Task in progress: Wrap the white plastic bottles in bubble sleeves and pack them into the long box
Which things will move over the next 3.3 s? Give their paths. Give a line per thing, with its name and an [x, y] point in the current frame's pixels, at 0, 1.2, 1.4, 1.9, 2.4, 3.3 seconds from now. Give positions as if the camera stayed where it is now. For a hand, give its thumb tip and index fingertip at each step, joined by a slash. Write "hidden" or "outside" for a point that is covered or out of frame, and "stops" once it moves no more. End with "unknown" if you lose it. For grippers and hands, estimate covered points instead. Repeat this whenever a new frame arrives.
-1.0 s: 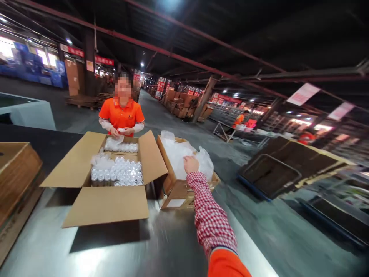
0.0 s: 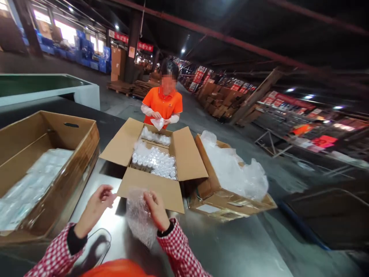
clear bubble sleeve: [140, 218] [104, 219] [97, 221] [107, 216] [114, 229] [118, 209]
white plastic bottle: hidden hidden [153, 168] [117, 195] [114, 220] [116, 211]
left hand: [121, 197]/[116, 191] [95, 199]/[98, 204] [95, 197]/[100, 196] [104, 191]/[104, 196] [116, 201]/[119, 207] [113, 201]/[113, 201]
right hand: [145, 192]/[143, 201] [150, 169]/[152, 170] [151, 165]/[154, 163] [125, 199]/[125, 189] [113, 219]/[110, 217] [123, 214]/[121, 210]

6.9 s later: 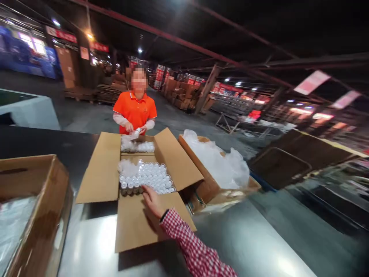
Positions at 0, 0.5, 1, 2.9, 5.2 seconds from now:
clear bubble sleeve: [129, 168] [125, 171] [143, 177] outside outside
white plastic bottle: hidden hidden hidden [151, 189] outside
right hand: [144, 195]/[140, 186] [126, 166]/[128, 165] [151, 169]/[148, 168] [150, 190]/[150, 189] outside/[146, 269]

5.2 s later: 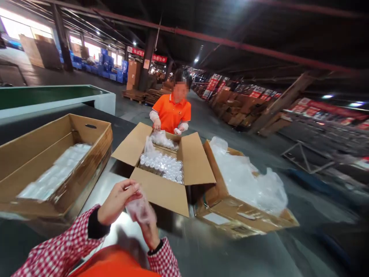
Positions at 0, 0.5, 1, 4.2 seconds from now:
clear bubble sleeve: [139, 206] [121, 224] [77, 169] hidden
white plastic bottle: [140, 209] [121, 225] [77, 170] hidden
left hand: [139, 186]/[139, 184] [106, 217]/[116, 214] [41, 174]/[65, 159] [145, 215]/[142, 218]

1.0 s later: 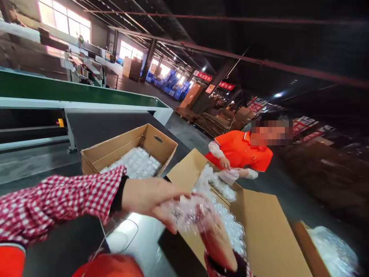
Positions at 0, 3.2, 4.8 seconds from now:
clear bubble sleeve: hidden outside [201, 244]
left hand: [187, 225]/[191, 204] outside [199, 226]/[192, 233]
right hand: [199, 207]/[192, 197] outside [221, 234]/[224, 233]

